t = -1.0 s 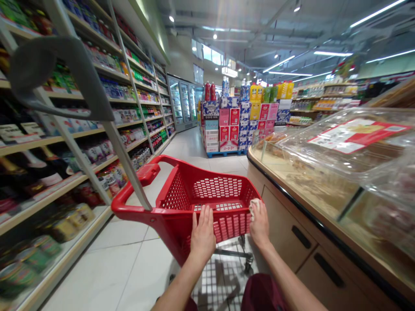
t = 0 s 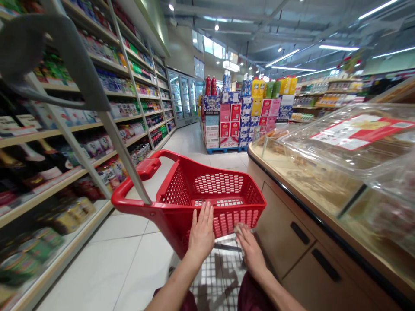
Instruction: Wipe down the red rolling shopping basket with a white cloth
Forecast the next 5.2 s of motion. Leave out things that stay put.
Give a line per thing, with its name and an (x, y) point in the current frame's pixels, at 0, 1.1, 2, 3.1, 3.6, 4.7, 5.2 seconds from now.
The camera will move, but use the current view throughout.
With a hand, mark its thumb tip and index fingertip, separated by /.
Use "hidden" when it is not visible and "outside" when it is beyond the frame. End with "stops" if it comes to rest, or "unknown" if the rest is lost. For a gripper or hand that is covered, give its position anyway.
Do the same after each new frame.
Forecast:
white cloth: (238, 231) (210, 227) (193, 231) (186, 219) (203, 219) (234, 211) (245, 225)
left hand: (210, 227)/(212, 206) (180, 222)/(182, 200) (147, 219)/(149, 198) (143, 221)/(144, 197) (181, 221)/(186, 200) (204, 220)/(206, 202) (209, 223)/(212, 203)
right hand: (238, 234)/(234, 223) (211, 233)/(204, 224) (194, 239)/(186, 231) (189, 233)/(181, 227) (203, 227)/(195, 220) (237, 225)/(231, 216) (247, 230)/(241, 220)

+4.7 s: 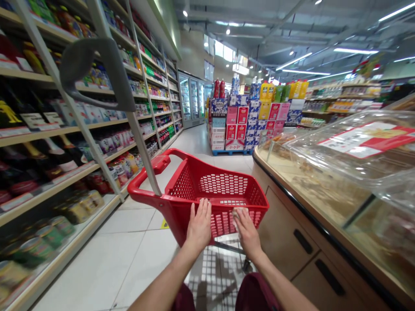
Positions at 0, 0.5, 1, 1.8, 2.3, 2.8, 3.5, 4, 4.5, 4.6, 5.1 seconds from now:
white cloth: (237, 214) (247, 229) (257, 225) (236, 205) (246, 206) (256, 207) (251, 204) (236, 206) (229, 206) (240, 205) (216, 205)
left hand: (207, 221)/(210, 203) (212, 224)/(215, 205) (213, 226)/(217, 206) (212, 226)/(215, 206) (205, 225)/(207, 204) (211, 229)/(213, 208) (206, 228)/(207, 207) (207, 230)/(209, 208) (209, 230)/(212, 209) (205, 228)/(207, 207) (176, 219)/(176, 201)
right hand: (240, 229)/(234, 219) (249, 234)/(243, 224) (259, 233)/(253, 222) (243, 218)/(238, 207) unknown

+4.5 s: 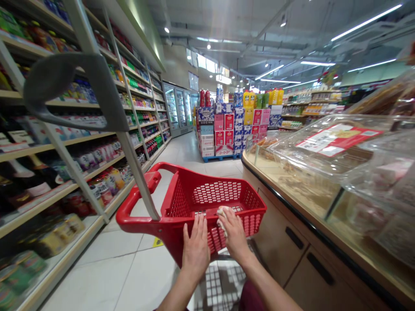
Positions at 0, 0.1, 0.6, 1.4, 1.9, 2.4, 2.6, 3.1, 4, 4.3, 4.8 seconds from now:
white cloth: (222, 213) (233, 211) (209, 214) (173, 216) (205, 210) (222, 207) (227, 208) (237, 213) (254, 210) (227, 213) (248, 210)
left hand: (204, 241)/(205, 219) (200, 239)/(200, 217) (169, 235)/(167, 216) (151, 234)/(152, 212) (189, 229)/(192, 210) (203, 229)/(205, 211) (199, 232)/(203, 212) (197, 237)/(201, 216) (200, 237)/(203, 216) (202, 237)/(204, 216) (205, 236)/(205, 216)
right hand: (234, 226)/(222, 213) (240, 224)/(229, 211) (218, 229)/(205, 214) (189, 227)/(174, 214) (218, 222)/(206, 208) (231, 218)/(218, 207) (235, 216)/(223, 207) (250, 224)/(241, 211) (251, 224)/(243, 211) (241, 226)/(229, 213) (248, 225)/(238, 211)

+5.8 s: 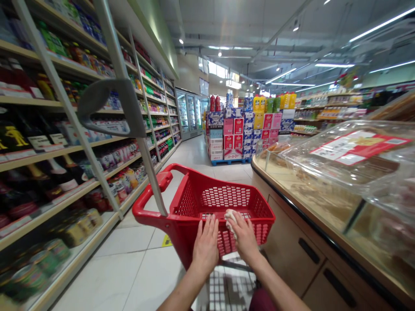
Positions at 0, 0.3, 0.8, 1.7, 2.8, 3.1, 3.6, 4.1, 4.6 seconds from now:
white cloth: (230, 217) (226, 217) (205, 214) (162, 203) (188, 247) (185, 246) (225, 212) (245, 211) (241, 217)
left hand: (218, 241)/(218, 220) (219, 245)/(218, 223) (161, 223)/(162, 204) (160, 229)/(169, 207) (158, 231)/(169, 209) (158, 231)/(168, 209) (192, 230)/(195, 212) (204, 232)/(206, 214) (218, 236)/(219, 218)
right hand: (244, 232)/(231, 217) (241, 231)/(229, 215) (212, 227)/(201, 213) (170, 203)/(154, 199) (187, 257)/(178, 251) (186, 256)/(180, 249) (229, 225)/(218, 212) (247, 226)/(236, 210) (256, 229)/(245, 216)

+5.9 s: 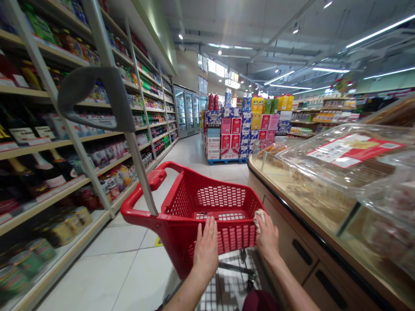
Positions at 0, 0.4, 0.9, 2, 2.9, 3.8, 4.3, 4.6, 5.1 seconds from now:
white cloth: (259, 218) (249, 218) (230, 220) (230, 222) (227, 217) (163, 189) (154, 189) (167, 228) (176, 252)
left hand: (213, 243)/(215, 222) (213, 244)/(216, 222) (212, 243)/(215, 223) (214, 244)/(216, 223) (191, 240)/(195, 219) (141, 236)/(153, 211) (141, 238)/(154, 212) stops
right hand: (255, 231)/(246, 217) (252, 232)/(241, 217) (246, 234)/(233, 221) (247, 236)/(234, 222) (235, 233)/(223, 218) (169, 203)/(159, 191) (163, 207)/(150, 202) (169, 243)/(159, 236) (175, 261)/(167, 254)

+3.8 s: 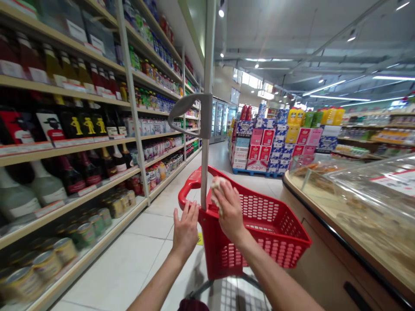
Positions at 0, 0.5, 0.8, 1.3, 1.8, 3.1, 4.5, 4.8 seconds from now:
red rolling shopping basket: (240, 221) (239, 222) (240, 222) (241, 221) (240, 220) (240, 214) (236, 214) (236, 214)
white cloth: (217, 187) (207, 185) (210, 223) (215, 247) (232, 245) (270, 241) (303, 250) (300, 237)
left hand: (190, 223)/(200, 205) (190, 225)/(201, 205) (189, 225)/(200, 206) (190, 227)/(200, 206) (198, 226)/(201, 205) (241, 238)/(244, 222) (245, 247)/(251, 228) (245, 247)/(250, 228)
right hand: (220, 200)/(214, 188) (212, 203)/(203, 196) (212, 237)/(203, 228) (213, 255)/(207, 246) (231, 253)/(225, 243) (274, 255)/(268, 242) (309, 266)/(301, 249) (307, 262)/(301, 245)

